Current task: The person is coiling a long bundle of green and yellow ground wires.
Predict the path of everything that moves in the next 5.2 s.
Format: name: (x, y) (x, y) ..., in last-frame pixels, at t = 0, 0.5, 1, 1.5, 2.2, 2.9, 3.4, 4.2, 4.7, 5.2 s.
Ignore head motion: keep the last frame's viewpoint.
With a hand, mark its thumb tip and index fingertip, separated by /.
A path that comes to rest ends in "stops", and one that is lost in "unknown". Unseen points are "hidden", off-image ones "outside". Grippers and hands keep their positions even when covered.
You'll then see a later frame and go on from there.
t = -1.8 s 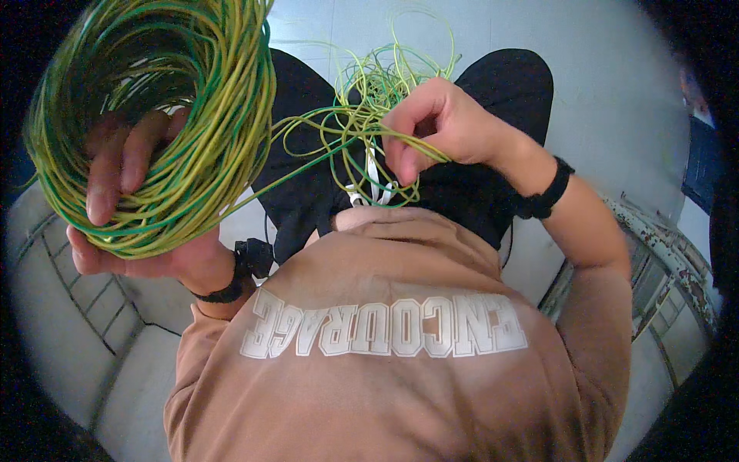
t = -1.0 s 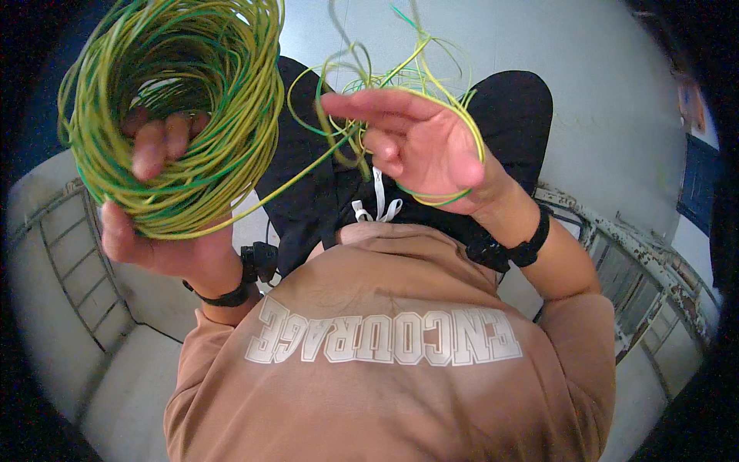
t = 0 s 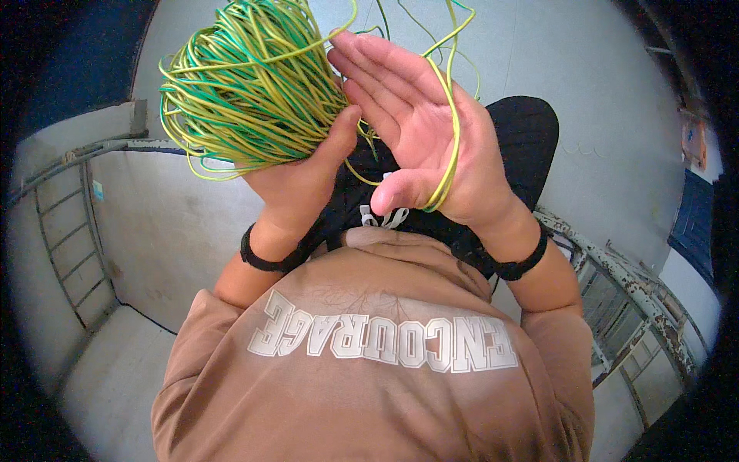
coil of green and yellow wire with a tangled loose end: (254, 90) (323, 89) (373, 99) (381, 106) (390, 108) (401, 99) (473, 177) (613, 97) (396, 79) (371, 81)
left hand: (357, 110)/(309, 72) (387, 171)/(373, 123) (366, 184)/(384, 124) (392, 173)/(404, 113) (382, 182)/(403, 123) (348, 141)/(403, 132) (282, 63)/(274, 90) (383, 138)/(432, 102) (444, 149)/(457, 64) (212, 113)/(293, 33)
right hand: (380, 233)/(366, 34) (314, 191)/(359, 78) (386, 148)/(414, 92) (367, 180)/(423, 84) (399, 154)/(422, 82) (409, 144)/(432, 75) (516, 220)/(490, 123) (640, 126)/(643, 103) (389, 172)/(423, 59) (481, 118)/(433, 77)

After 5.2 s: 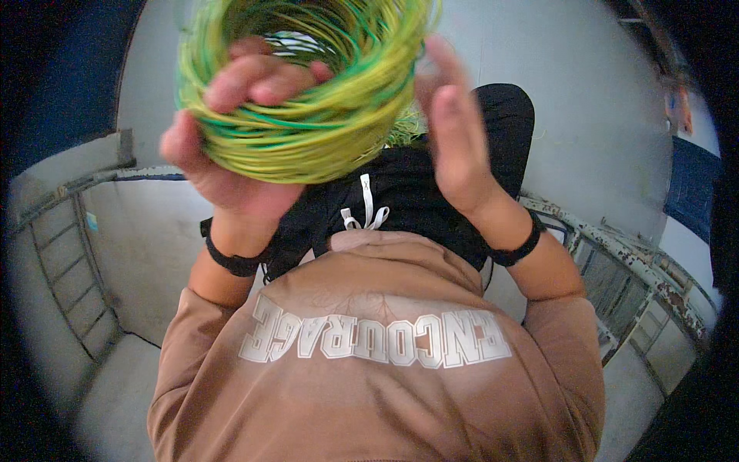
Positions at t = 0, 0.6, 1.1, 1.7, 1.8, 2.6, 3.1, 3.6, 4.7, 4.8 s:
coil of green and yellow wire with a tangled loose end: (306, 87) (173, 85) (137, 140) (104, 177) (105, 179) (116, 146) (122, 147) (131, 140) (143, 135) (143, 133)
left hand: (170, 137)/(234, 56) (61, 173)/(81, 126) (31, 263)/(31, 196) (36, 308)/(21, 235) (37, 309)/(23, 234) (40, 260)/(37, 207) (48, 244)/(44, 205) (50, 231)/(48, 191) (55, 239)/(61, 213) (60, 254)/(66, 198)
right hand: (426, 103)/(380, 74) (460, 69)/(445, 94) (437, 78)/(437, 100) (404, 107)/(401, 99) (401, 69)/(402, 61) (386, 83)/(394, 73) (383, 160)/(383, 152) (377, 144)/(371, 137) (430, 73)/(344, 80) (431, 68)/(341, 47)

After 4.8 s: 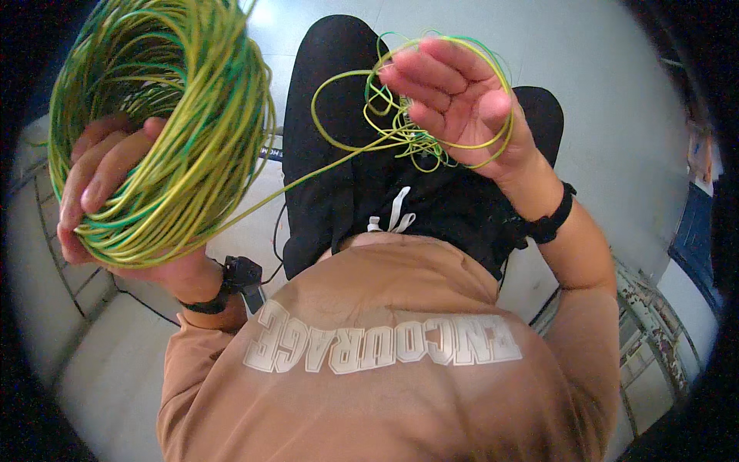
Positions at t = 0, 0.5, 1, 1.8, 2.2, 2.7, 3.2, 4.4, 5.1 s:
coil of green and yellow wire with a tangled loose end: (164, 129) (259, 63) (362, 102) (504, 108) (415, 105) (419, 125) (391, 88) (387, 104) (477, 103)
left hand: (64, 258)/(70, 191) (316, 85)/(301, 40) (431, 156)/(416, 111) (276, 47)/(279, 24) (479, 194)/(476, 99) (429, 268)/(449, 169) (440, 168)/(424, 96) (459, 179)/(446, 78) (444, 128)/(400, 32)
right hand: (509, 102)/(407, 46) (465, 187)/(420, 0) (382, 144)/(407, 88) (532, 128)/(544, 91) (424, 181)/(477, 84) (647, 208)/(663, 87) (450, 170)/(458, 162) (401, 173)/(441, 108) (512, 117)/(509, 96)

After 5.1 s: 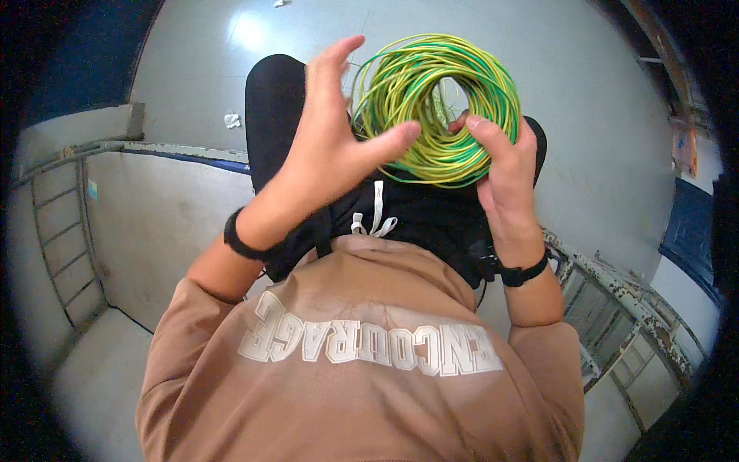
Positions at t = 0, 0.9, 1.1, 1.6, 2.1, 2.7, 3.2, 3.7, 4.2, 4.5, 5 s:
coil of green and yellow wire with a tangled loose end: (441, 110) (418, 96) (388, 104) (381, 113) (387, 109) (370, 89) (259, 57) (208, 86) (233, 95) (275, 111) (297, 120)
left hand: (408, 130)/(369, 49) (443, 167)/(426, 104) (438, 136)/(431, 109) (417, 157)/(416, 135) (412, 155)/(407, 118) (289, 90)/(330, 62) (128, 119)/(171, 57) (96, 180)/(120, 115) (119, 160)/(155, 98) (164, 160)/(210, 107) (202, 184)/(247, 116)
right hand: (473, 118)/(472, 101) (421, 130)/(450, 106) (381, 164)/(426, 109) (381, 177)/(420, 111) (379, 170)/(416, 109) (417, 162)/(495, 77) (439, 163)/(440, 143) (474, 162)/(478, 159) (476, 165)/(481, 158) (493, 165)/(496, 162) (490, 176)/(489, 171)

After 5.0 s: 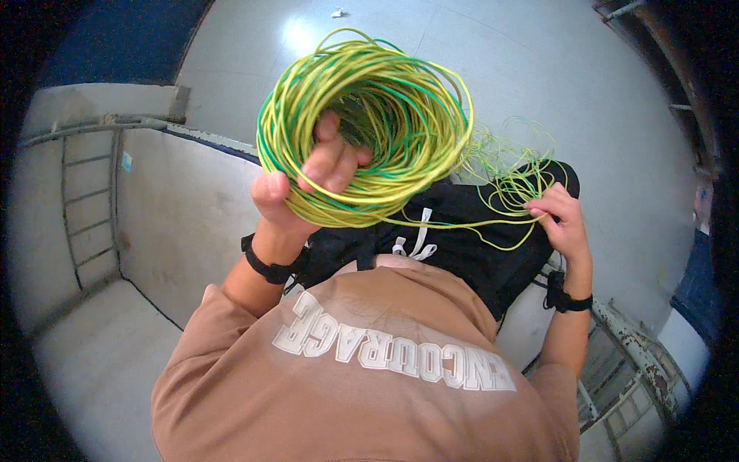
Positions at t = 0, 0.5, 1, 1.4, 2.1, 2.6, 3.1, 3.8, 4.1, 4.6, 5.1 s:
coil of green and yellow wire with a tangled loose end: (364, 133) (429, 166) (446, 184) (458, 146) (467, 101) (524, 16) (526, 7) outside (493, 7) (476, 7) (476, 3)
left hand: (268, 187)/(323, 122) (299, 221)/(407, 136) (362, 296)/(457, 214) (438, 187)/(462, 147) (445, 63)/(478, 75) outside outside outside outside outside outside
right hand: (534, 213)/(533, 208) (496, 276)/(504, 265) (550, 275)/(519, 216) (468, 207)/(500, 176) (457, 136)/(472, 93) (517, 41)/(529, 19) outside outside (494, 7)/outside (486, 7)/outside outside

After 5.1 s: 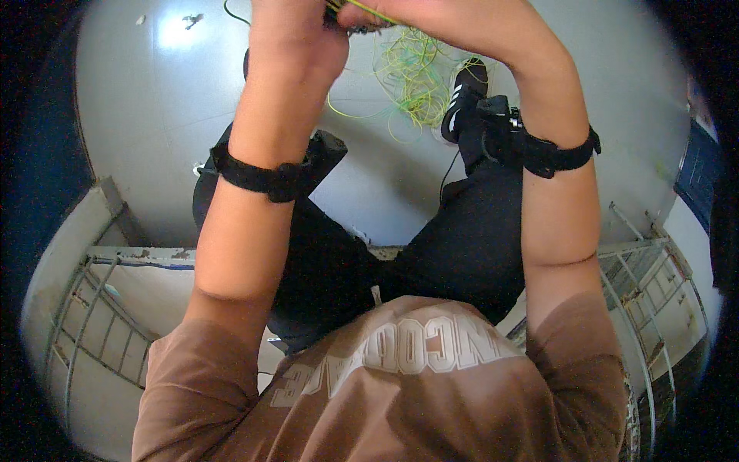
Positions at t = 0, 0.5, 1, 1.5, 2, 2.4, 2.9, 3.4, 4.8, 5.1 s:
coil of green and yellow wire with a tangled loose end: (352, 12) (173, 14) (310, 46) (327, 9) outside outside outside outside outside outside
right hand: outside (441, 46)/(460, 46) outside/(495, 12) outside (440, 18)/(432, 1) (444, 4)/outside (461, 18)/outside outside (458, 68)/(452, 50) (447, 73)/(446, 63)

